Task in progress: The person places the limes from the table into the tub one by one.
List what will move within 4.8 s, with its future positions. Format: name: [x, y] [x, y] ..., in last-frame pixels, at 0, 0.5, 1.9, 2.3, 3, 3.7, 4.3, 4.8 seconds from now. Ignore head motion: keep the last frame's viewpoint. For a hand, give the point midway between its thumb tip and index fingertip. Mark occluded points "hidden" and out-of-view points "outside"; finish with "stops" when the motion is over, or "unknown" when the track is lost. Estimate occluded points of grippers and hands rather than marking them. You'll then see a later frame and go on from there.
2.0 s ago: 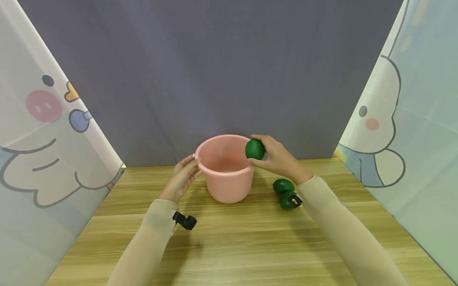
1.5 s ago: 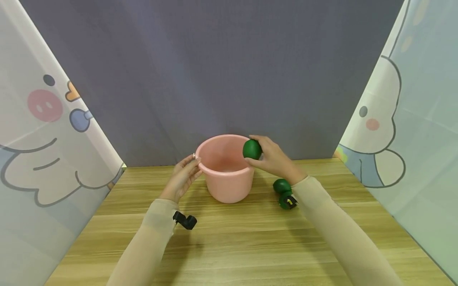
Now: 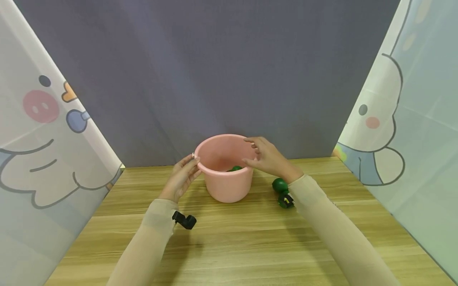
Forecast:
right hand: [243, 151] [248, 151] [274, 167] [281, 175] [287, 195] [287, 201] [287, 205] [286, 206]

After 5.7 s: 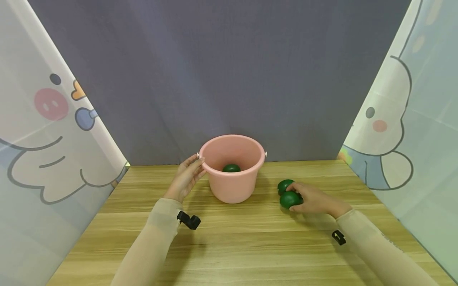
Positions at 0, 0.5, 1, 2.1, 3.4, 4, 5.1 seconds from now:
green lime: [291, 200] [291, 192] [290, 185] [285, 167] [269, 154] [262, 148] [251, 146]
right hand: [291, 204] [291, 197] [290, 188] [286, 170] [269, 156] [260, 151] [249, 147]

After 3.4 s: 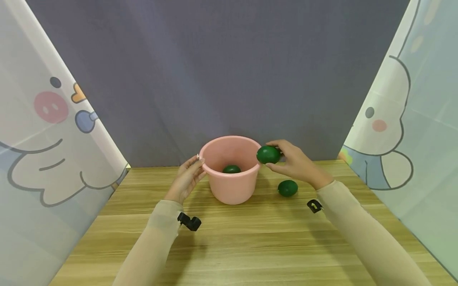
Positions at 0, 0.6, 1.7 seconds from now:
green lime: [268, 155] [261, 149] [250, 147]
right hand: [268, 157] [260, 152] [249, 148]

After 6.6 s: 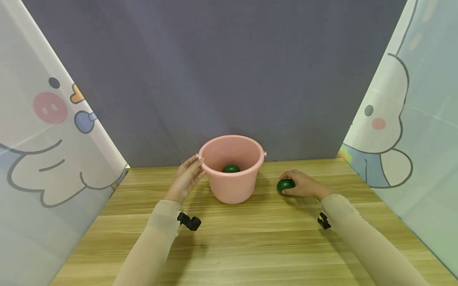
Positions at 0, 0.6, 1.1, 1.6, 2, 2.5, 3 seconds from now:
green lime: [286, 187] [285, 187] [285, 187] [286, 186] [286, 183] [286, 180] [288, 175]
right hand: [283, 188] [282, 189] [283, 188] [283, 186] [283, 183] [283, 181] [284, 176]

